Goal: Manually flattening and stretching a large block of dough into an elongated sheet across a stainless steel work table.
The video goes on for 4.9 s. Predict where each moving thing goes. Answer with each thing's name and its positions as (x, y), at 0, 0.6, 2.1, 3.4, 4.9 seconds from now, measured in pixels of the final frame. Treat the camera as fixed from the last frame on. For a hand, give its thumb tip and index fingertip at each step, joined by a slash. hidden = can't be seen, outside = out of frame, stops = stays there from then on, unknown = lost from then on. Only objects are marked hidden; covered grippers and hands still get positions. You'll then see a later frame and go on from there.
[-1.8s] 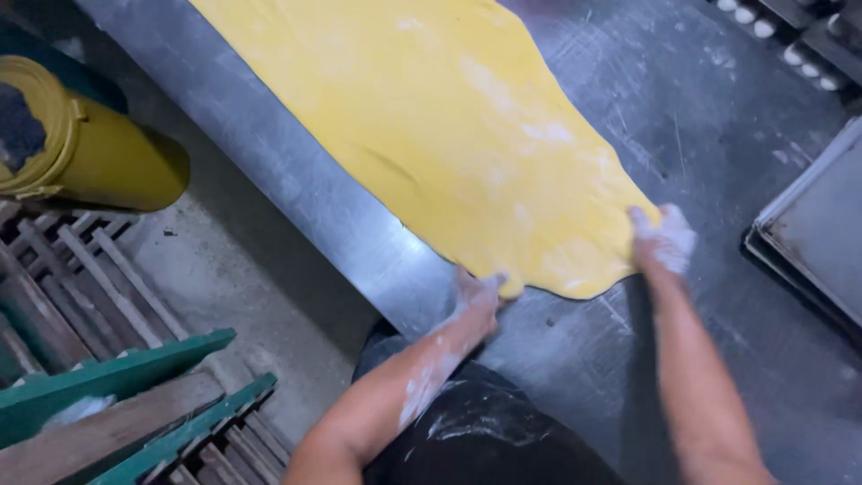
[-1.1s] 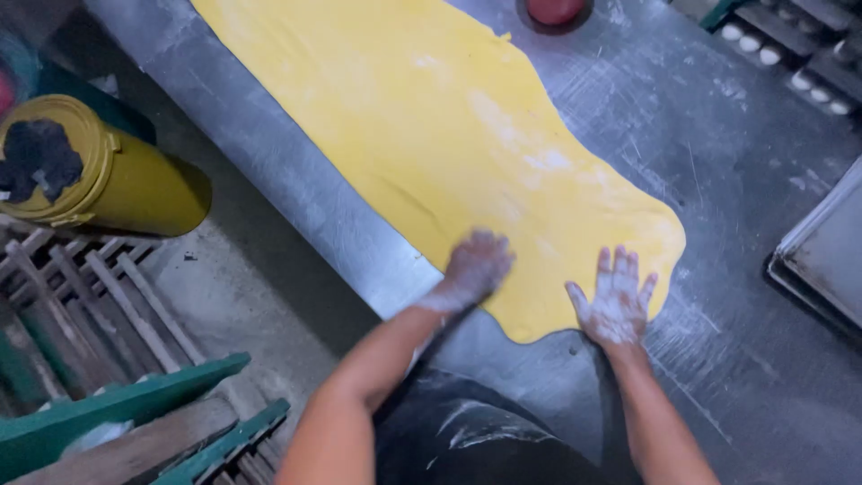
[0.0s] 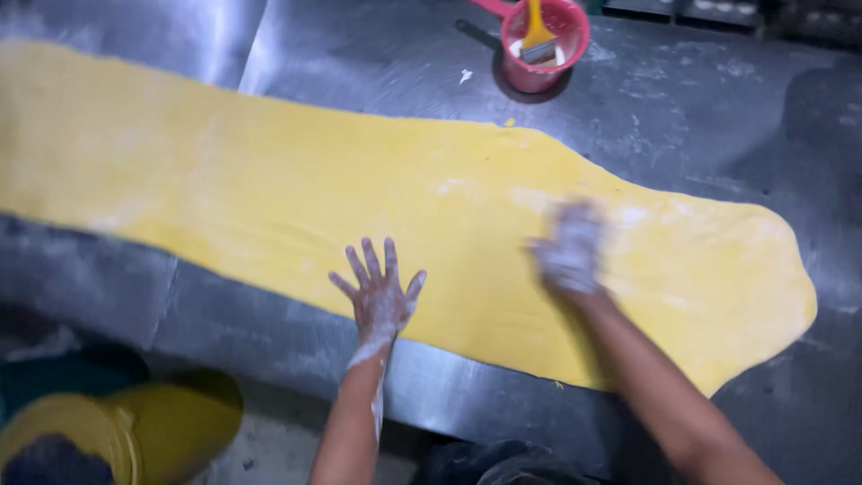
long yellow dough sheet: (337, 216) (366, 215) (414, 219) (365, 196) (365, 196)
left hand: (421, 275)/(384, 240) (461, 220)/(450, 194) (657, 277)/(645, 217) (630, 341)/(633, 297) (418, 268)/(395, 226)
right hand: (539, 245)/(567, 211) (607, 213)/(643, 192) (682, 186)/(705, 184) (702, 368)/(744, 327) (715, 331)/(757, 304)

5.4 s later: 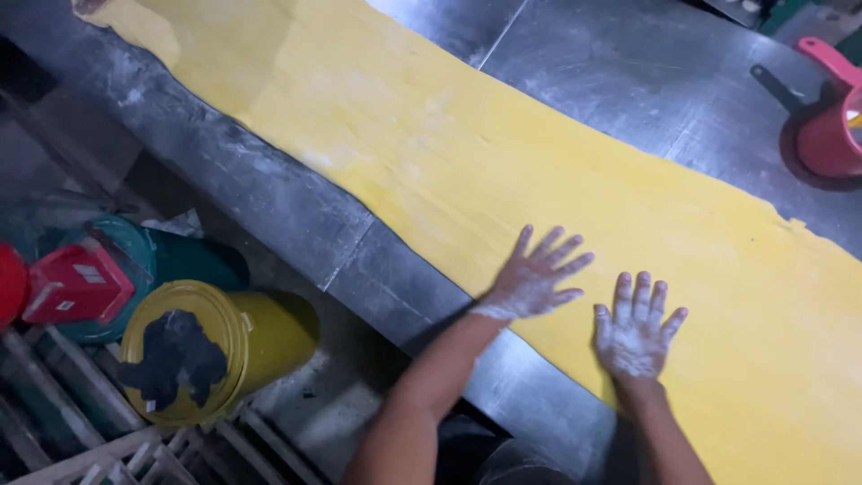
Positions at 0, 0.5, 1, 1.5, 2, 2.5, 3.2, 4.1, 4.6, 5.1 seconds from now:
long yellow dough sheet: (471, 175) (471, 175) (471, 175) (473, 178) (447, 158) (453, 136) (411, 118) (312, 96) (288, 79) (237, 55)
thin yellow dough strip: hidden hidden hidden hidden hidden (286, 146) (182, 159) (75, 115) outside outside
left hand: (566, 282)/(568, 237) (429, 185)/(413, 145) (319, 165)/(309, 126) (317, 177)/(318, 172) (295, 158)/(305, 153) (348, 175)/(353, 179) (259, 181)/(264, 191) (155, 175)/(161, 172) outside (6, 53)/(7, 36)
right hand: (608, 317)/(645, 286) (591, 312)/(637, 286) (523, 307)/(567, 276) (331, 232)/(352, 191) (334, 182)/(342, 166) (343, 154)/(356, 159) (344, 162)/(356, 159) (238, 152)/(238, 137) (238, 141)/(237, 136) (227, 144)/(236, 135)

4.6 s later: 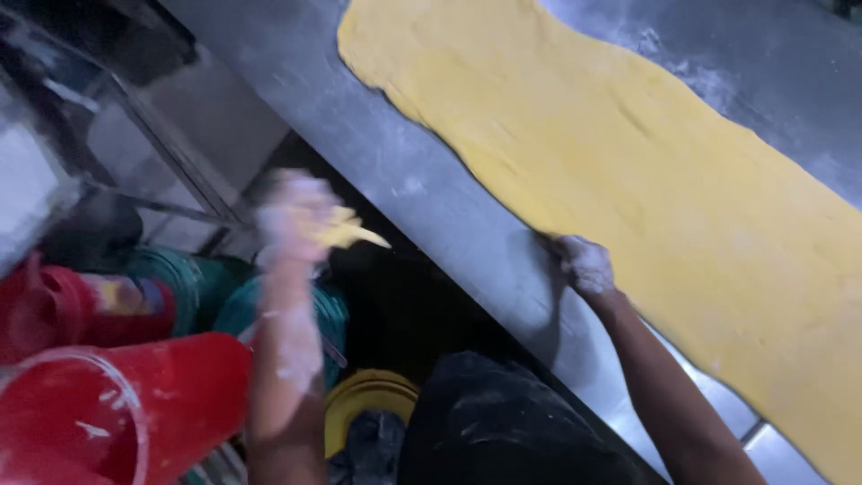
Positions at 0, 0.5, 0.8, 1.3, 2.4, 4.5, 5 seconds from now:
thin yellow dough strip: (339, 229) (285, 102) outside outside hidden hidden hidden
left hand: (318, 177)/(309, 195) (274, 110)/(277, 88) (282, 38)/(273, 18) (473, 189)/(501, 152) (509, 33)/(539, 5) unknown
right hand: (555, 243)/(550, 234) (563, 259)/(570, 246) (606, 306)/(649, 285) (514, 195)/(551, 173) (502, 193)/(543, 198) (527, 190)/(560, 209) (477, 314)/(482, 328)

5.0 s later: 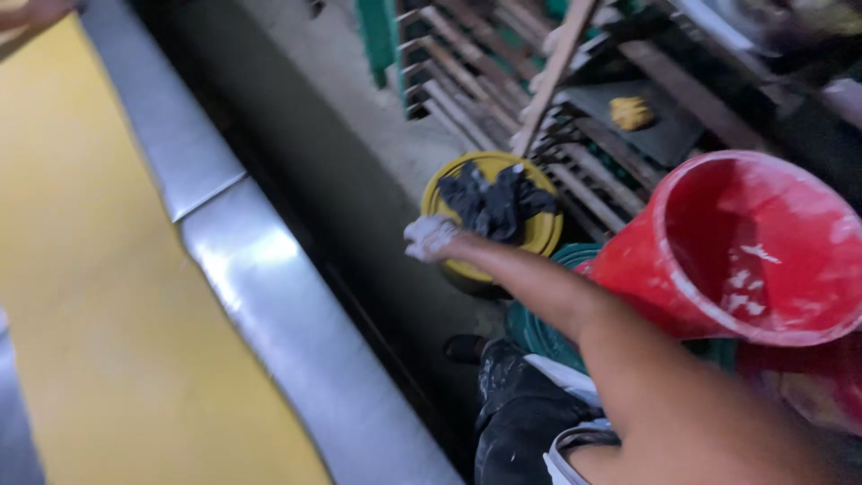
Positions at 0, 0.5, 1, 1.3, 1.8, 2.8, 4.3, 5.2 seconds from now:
long yellow dough sheet: (94, 290) (94, 290) (94, 290) (94, 290) (94, 290) (239, 431) (208, 472) (276, 380)
right hand: (403, 249)/(405, 237) (422, 319)/(418, 308) (361, 305)/(347, 305) (320, 322)/(288, 289) (323, 383)/(277, 382) outside/(202, 469) outside/(247, 471) outside

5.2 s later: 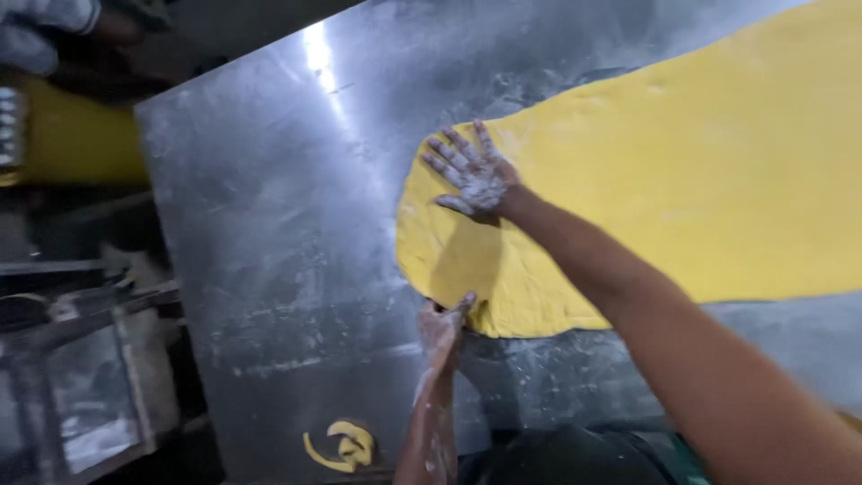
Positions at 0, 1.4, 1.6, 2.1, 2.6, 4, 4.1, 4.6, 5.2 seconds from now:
long yellow dough sheet: (700, 175) (674, 148) (696, 149) (683, 171) (715, 147) outside outside outside (820, 97)
left hand: (466, 286)/(449, 289) (356, 214)/(348, 217) (394, 209)/(382, 197) (440, 172)/(423, 156) (440, 151)/(424, 140) (579, 252)/(583, 212) (579, 250)/(578, 210) (643, 236)/(642, 195) (569, 99)/(557, 71)
right hand: (438, 209)/(425, 160) (508, 230)/(495, 212) (524, 218)/(518, 188) (548, 134)/(597, 98) (522, 135)/(557, 97) (809, 176)/outside (846, 160)/outside (699, 218)/(726, 176) (751, 238)/(752, 230)

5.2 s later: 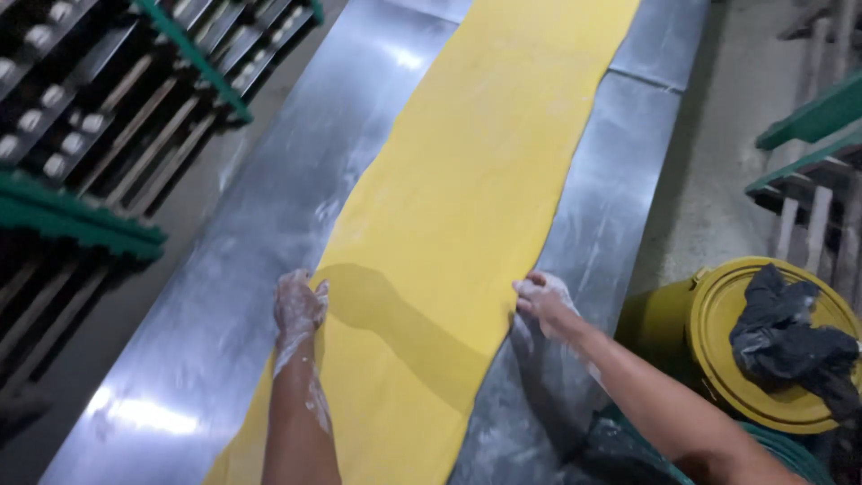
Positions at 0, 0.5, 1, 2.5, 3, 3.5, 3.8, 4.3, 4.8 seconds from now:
long yellow dough sheet: (471, 182) (461, 166) (465, 170) (421, 241) (408, 262) (380, 318) (353, 358) (276, 367) (276, 367)
left hand: (330, 282)/(306, 270) (323, 267)/(311, 274) (323, 276)/(315, 272) (293, 359)/(284, 353) (183, 454)/(166, 451) outside outside (320, 446)/(282, 459) (329, 473)/(269, 479)
right hand: (525, 281)/(525, 272) (482, 306)/(493, 305) (467, 325)/(456, 318) (422, 389)/(424, 371) (357, 460)/(355, 448) outside outside (340, 359)/(328, 316) (253, 445)/(221, 421)

